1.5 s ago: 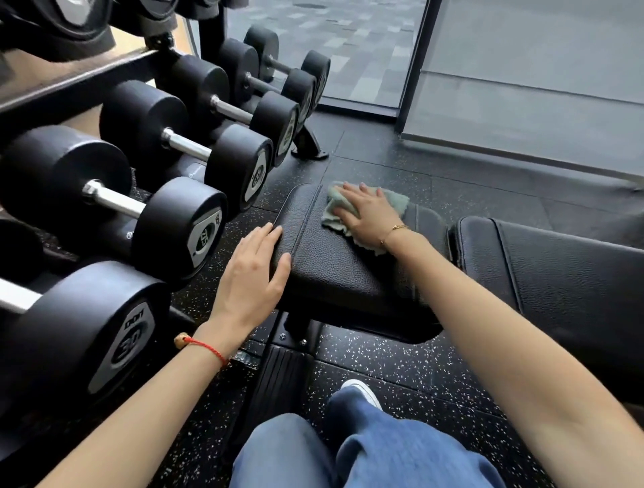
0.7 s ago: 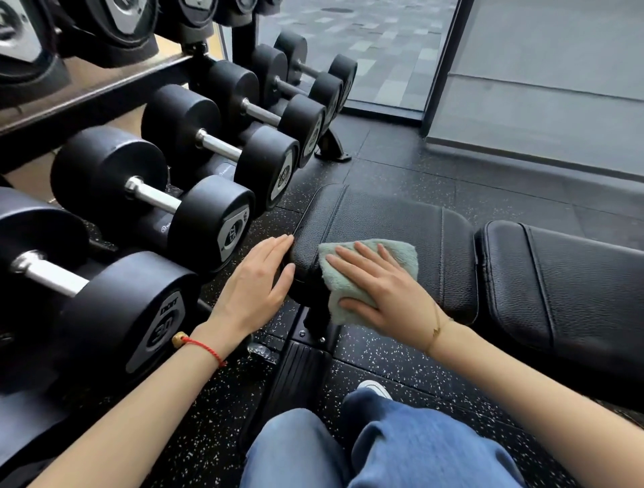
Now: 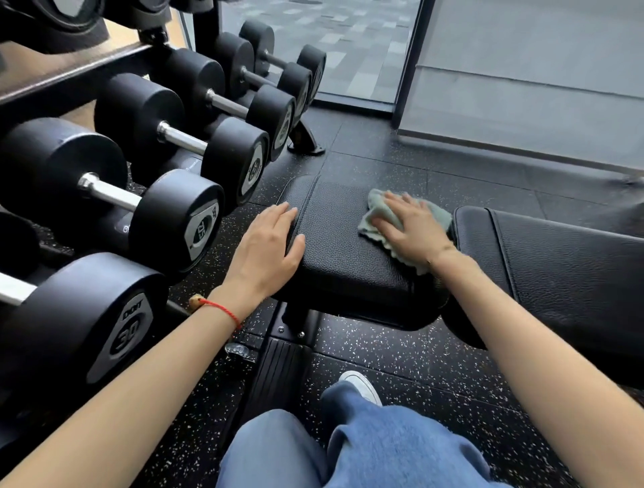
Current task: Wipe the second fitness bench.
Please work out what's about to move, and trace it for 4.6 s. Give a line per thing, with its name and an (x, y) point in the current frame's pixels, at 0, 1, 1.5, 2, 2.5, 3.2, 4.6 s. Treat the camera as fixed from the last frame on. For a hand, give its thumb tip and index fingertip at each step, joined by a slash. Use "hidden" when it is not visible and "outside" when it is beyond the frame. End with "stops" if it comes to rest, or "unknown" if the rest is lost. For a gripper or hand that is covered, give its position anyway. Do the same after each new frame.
light green towel: (402, 225) (403, 216) (412, 220) (390, 220) (311, 213) (331, 266) (413, 214)
left hand: (301, 236)/(291, 212) (299, 232)/(290, 209) (299, 232)/(291, 207) (300, 231)/(291, 207) (268, 252)/(262, 224) (261, 261)/(259, 231) (321, 202)/(300, 183)
right hand: (374, 221)/(376, 196) (373, 211)/(374, 188) (386, 216)/(385, 192) (360, 218)/(359, 192) (285, 216)/(278, 192) (304, 293)/(294, 251) (387, 212)/(380, 189)

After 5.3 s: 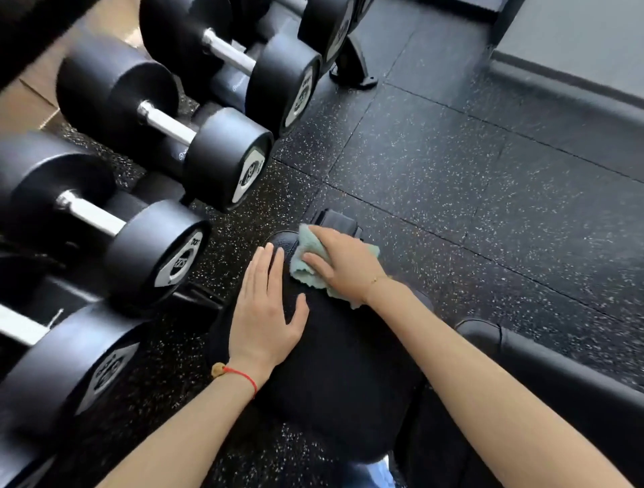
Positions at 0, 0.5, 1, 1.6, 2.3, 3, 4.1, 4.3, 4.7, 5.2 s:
light green towel: (327, 264) (362, 274) (500, 344) (501, 347) outside outside outside outside outside outside
left hand: (298, 292)/(276, 251) (300, 291)/(276, 252) (390, 350)/(360, 302) (488, 405)/(455, 347) outside outside outside outside outside outside/(640, 478)
right hand: (305, 254)/(308, 229) (339, 263)/(340, 246) (478, 344)/(465, 309) (482, 342)/(473, 311) outside outside outside outside outside outside

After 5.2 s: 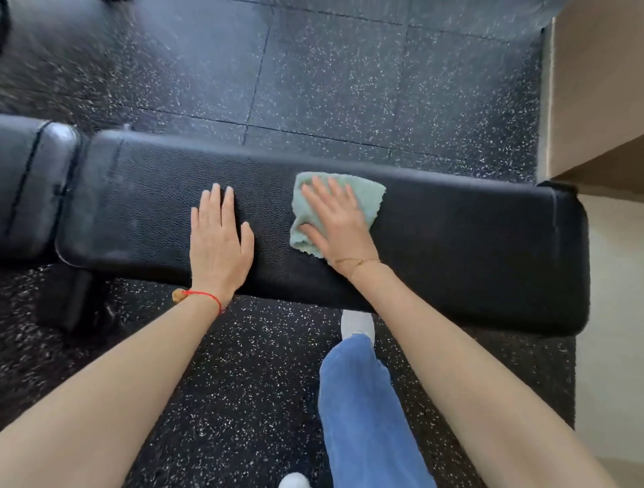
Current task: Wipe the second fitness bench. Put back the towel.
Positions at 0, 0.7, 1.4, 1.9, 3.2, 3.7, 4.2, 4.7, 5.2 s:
light green towel: (334, 209) outside hidden hidden hidden hidden hidden hidden hidden
left hand: (243, 224)/(225, 192) (250, 51)/(232, 15) unknown
right hand: (302, 223)/(308, 191) (605, 120)/(584, 32) unknown

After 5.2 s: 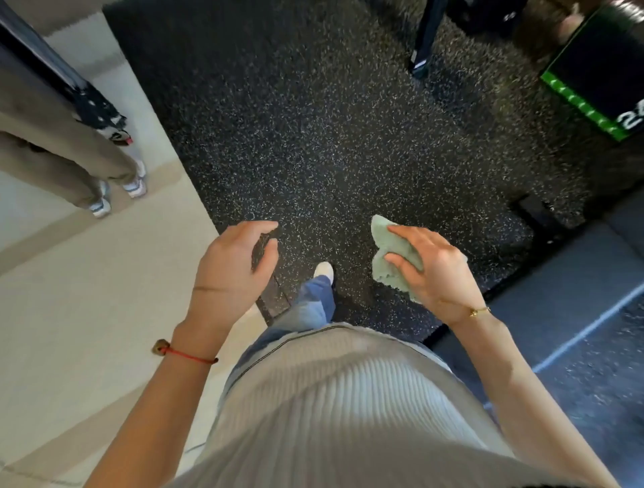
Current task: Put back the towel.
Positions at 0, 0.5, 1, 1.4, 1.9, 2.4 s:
light green towel: (401, 258) (471, 123) outside outside outside outside
left hand: (271, 243)/(274, 228) (390, 55)/(398, 49) outside outside outside outside
right hand: (390, 257)/(393, 230) (465, 116)/(476, 106) outside outside outside outside

